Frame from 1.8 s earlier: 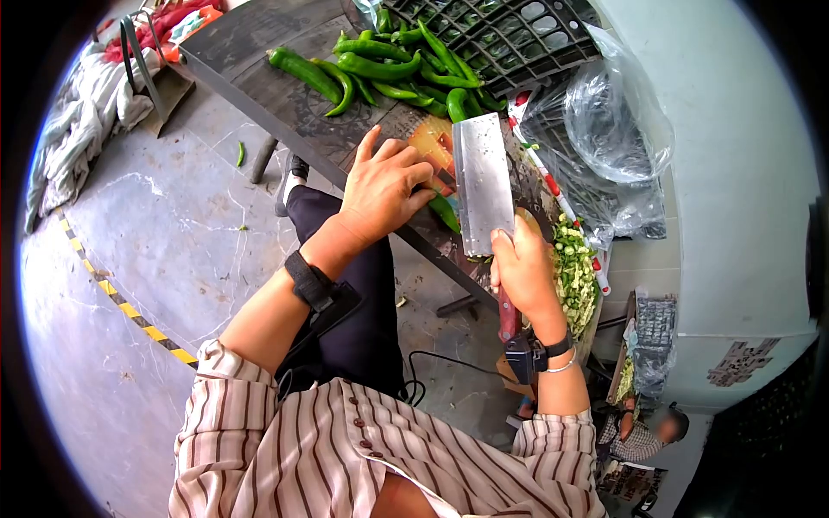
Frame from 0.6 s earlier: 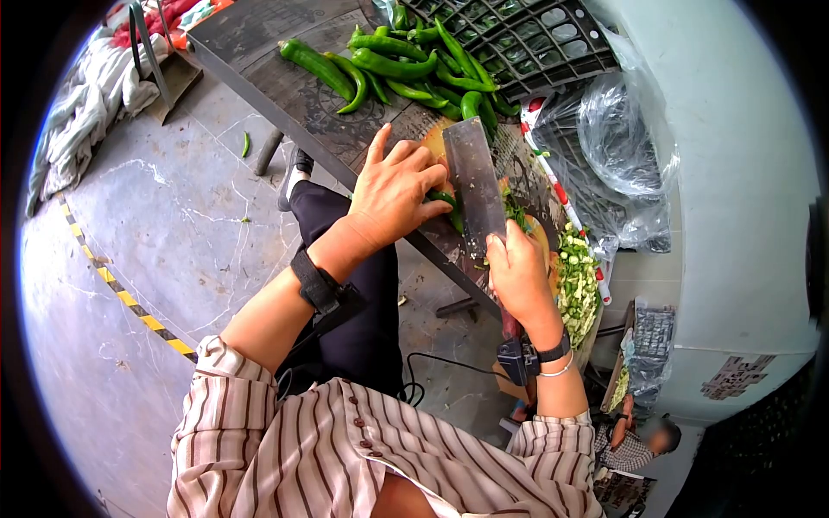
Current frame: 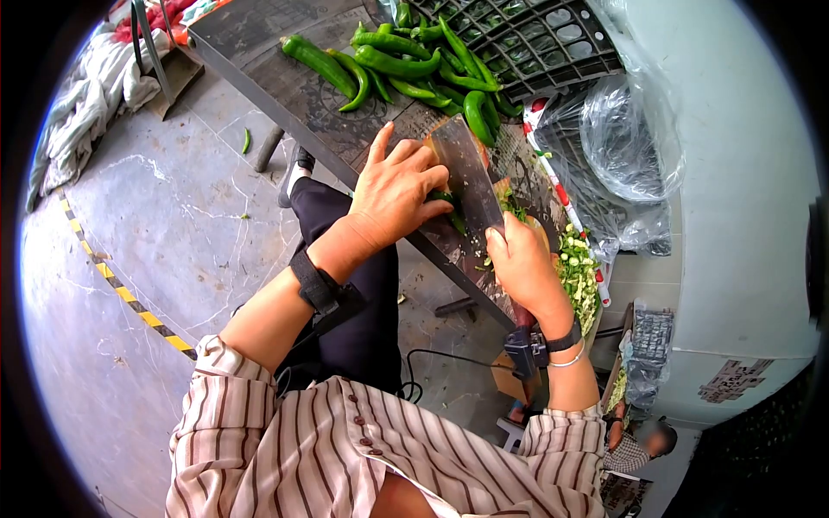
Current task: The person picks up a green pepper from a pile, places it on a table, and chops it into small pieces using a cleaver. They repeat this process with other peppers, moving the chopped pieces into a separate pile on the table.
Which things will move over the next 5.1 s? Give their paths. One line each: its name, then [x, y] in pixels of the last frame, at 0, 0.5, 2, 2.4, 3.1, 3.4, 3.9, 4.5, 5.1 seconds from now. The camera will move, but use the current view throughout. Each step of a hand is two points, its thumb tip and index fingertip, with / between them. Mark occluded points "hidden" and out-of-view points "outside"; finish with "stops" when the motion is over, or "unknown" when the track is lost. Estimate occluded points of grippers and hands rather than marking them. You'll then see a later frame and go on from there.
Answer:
cleaver with red-brown handle: [468, 181] [465, 179] [472, 153] [515, 197] [479, 178] [472, 175] [467, 166] [485, 163] [468, 172]
right hand: [487, 229]/[497, 234] [487, 226]/[496, 231] [482, 199]/[487, 208] [516, 230]/[515, 238] [490, 227]/[496, 235] [484, 223]/[491, 230] [478, 207]/[488, 213] [493, 206]/[497, 215] [485, 221]/[493, 227]

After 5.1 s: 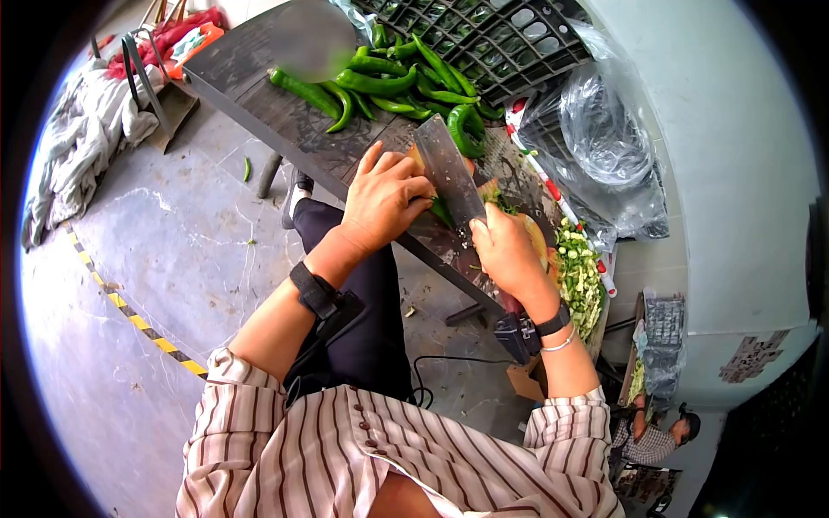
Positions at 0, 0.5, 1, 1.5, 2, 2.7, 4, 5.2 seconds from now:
cleaver with red-brown handle: [451, 176] [441, 154] [467, 162] [449, 172] [448, 167] [460, 157] [443, 156] [442, 176]
right hand: [472, 220]/[481, 225] [461, 194]/[470, 200] [485, 209]/[491, 216] [471, 217]/[480, 221] [470, 206]/[480, 210] [477, 193]/[482, 196] [463, 196]/[471, 202] [472, 215]/[483, 218]

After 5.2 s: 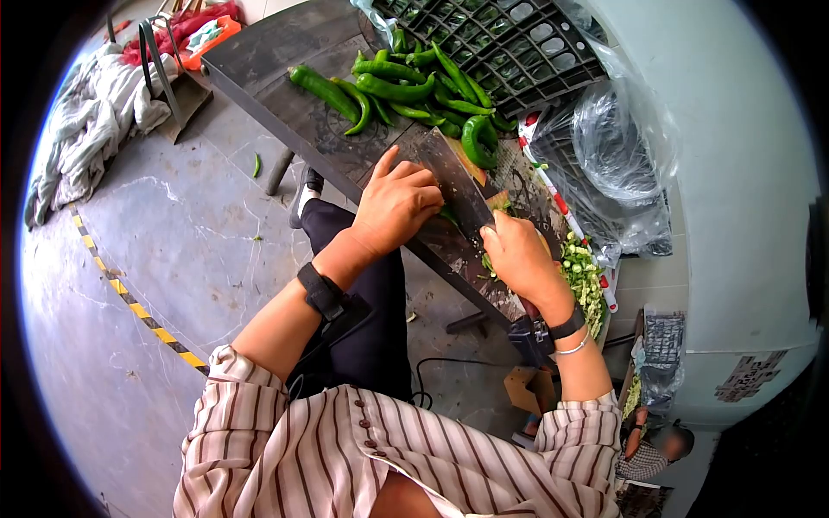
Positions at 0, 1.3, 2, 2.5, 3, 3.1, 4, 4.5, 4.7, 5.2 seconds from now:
cleaver with red-brown handle: [456, 185] [455, 176] [448, 170] [466, 159] [446, 173] [446, 173] [446, 168] [445, 172] [438, 152] [446, 165]
right hand: [484, 225]/[494, 229] [477, 218]/[487, 224] [469, 213]/[477, 217] [480, 199]/[485, 206] [472, 217]/[482, 220] [470, 216]/[481, 222] [472, 215]/[483, 223] [468, 214]/[478, 222] [457, 193]/[467, 206] [466, 213]/[477, 221]

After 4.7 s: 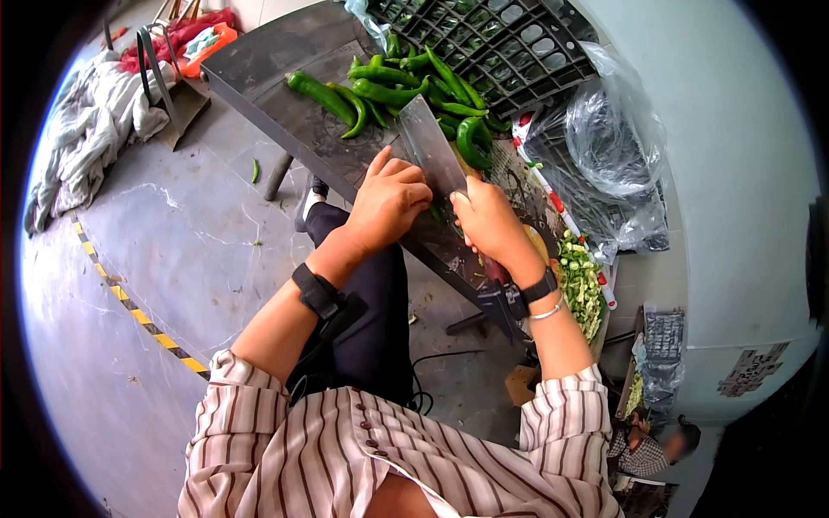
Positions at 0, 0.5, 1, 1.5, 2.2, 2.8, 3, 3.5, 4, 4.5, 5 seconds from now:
cleaver with red-brown handle: [433, 153] [440, 166] [433, 168] [429, 161] [436, 159] [444, 150] [508, 184] [443, 229] [557, 257] [539, 294] [547, 304]
green pepper: [435, 214] [433, 212] hidden hidden hidden hidden [455, 212] hidden hidden hidden hidden
left hand: [422, 202]/[426, 196] [423, 201]/[425, 199] [424, 200]/[424, 199] [424, 200]/[424, 199] [420, 202]/[424, 199] [422, 201]/[428, 197] [425, 189]/[431, 182] [405, 154]/[407, 147] [430, 158]/[435, 150] [429, 164]/[433, 154] [436, 117]/[452, 99]
right hand: [452, 193]/[462, 205] [461, 212]/[472, 220] [457, 210]/[469, 215] [452, 203]/[463, 210] [458, 204]/[466, 211] [457, 190]/[461, 202] [506, 216]/[495, 218] [449, 257]/[442, 258] [556, 282]/[546, 276] [532, 318]/[528, 323] [536, 329]/[530, 330]

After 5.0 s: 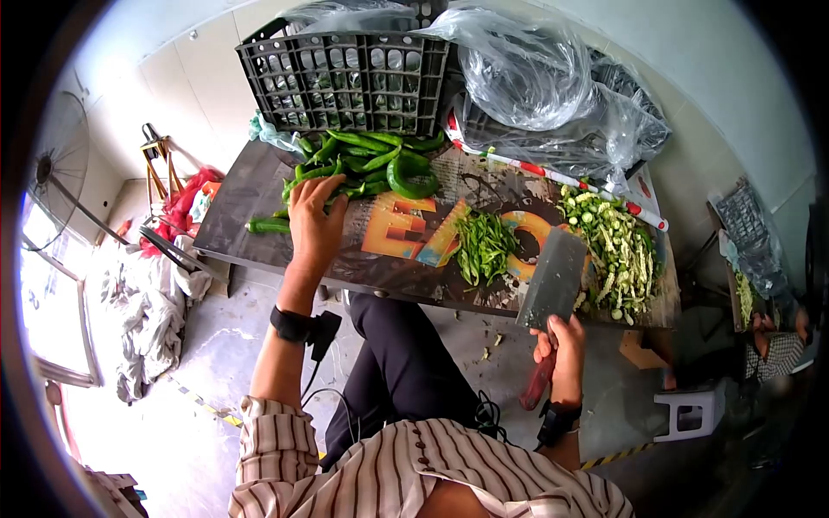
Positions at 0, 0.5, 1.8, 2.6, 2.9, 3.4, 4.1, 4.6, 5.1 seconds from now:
cleaver with red-brown handle: [553, 281] [560, 292] [529, 267] [410, 246] [411, 245] [426, 211] [618, 289] [619, 304] [571, 278]
curved green pepper: hidden hidden [391, 255] [384, 266] [384, 268] [355, 252] [374, 253] [387, 255] [384, 242]
left hand: [340, 194]/[341, 173] [374, 164]/[375, 149] [374, 282]/[392, 260] [367, 282]/[385, 266] [371, 282]/[387, 268] [351, 257]/[362, 241] [407, 236]/[402, 230] [395, 198]/[420, 176] [375, 246]/[384, 226]
right hand: [553, 312]/[549, 315] [559, 323]/[556, 318] [534, 306]/[530, 304] [446, 274]/[455, 270] [443, 267]/[459, 265] [451, 241]/[456, 252] [609, 325]/[601, 321] [611, 337]/[606, 333] [571, 316]/[563, 314]

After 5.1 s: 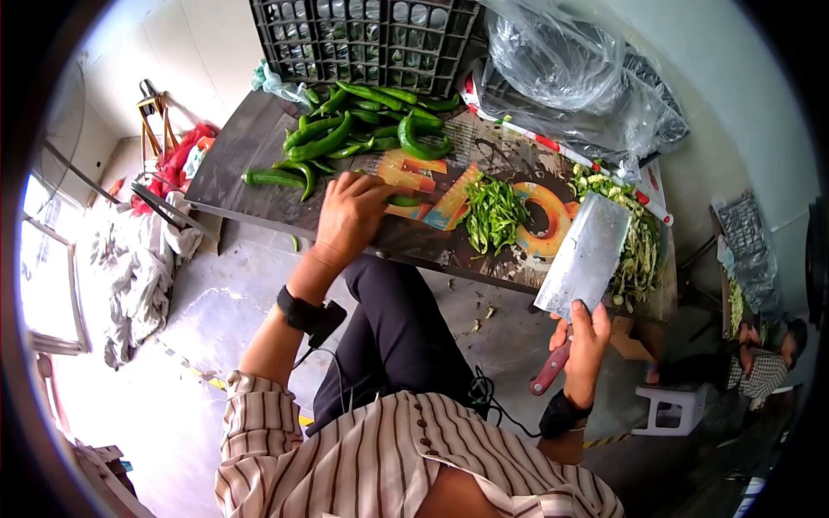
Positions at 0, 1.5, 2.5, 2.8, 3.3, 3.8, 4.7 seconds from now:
cleaver with red-brown handle: [583, 258] [420, 190] [596, 302] [586, 310] [555, 265] [461, 193] [419, 186]
curved green pepper: [394, 199] hidden [368, 197] [368, 197] [393, 205] [394, 221] [392, 220]
left hand: [382, 204]/[393, 183] [410, 210]/[407, 203] [545, 176]/[556, 147] [494, 214]/[515, 186] [384, 207]/[397, 190] [393, 230]/[396, 213] [392, 230]/[392, 218]
right hand: [579, 296]/[571, 293] [445, 220]/[457, 227] [588, 332]/[583, 332] [579, 341]/[576, 342] [553, 305]/[549, 304] [474, 244]/[477, 258] [434, 239]/[443, 247]

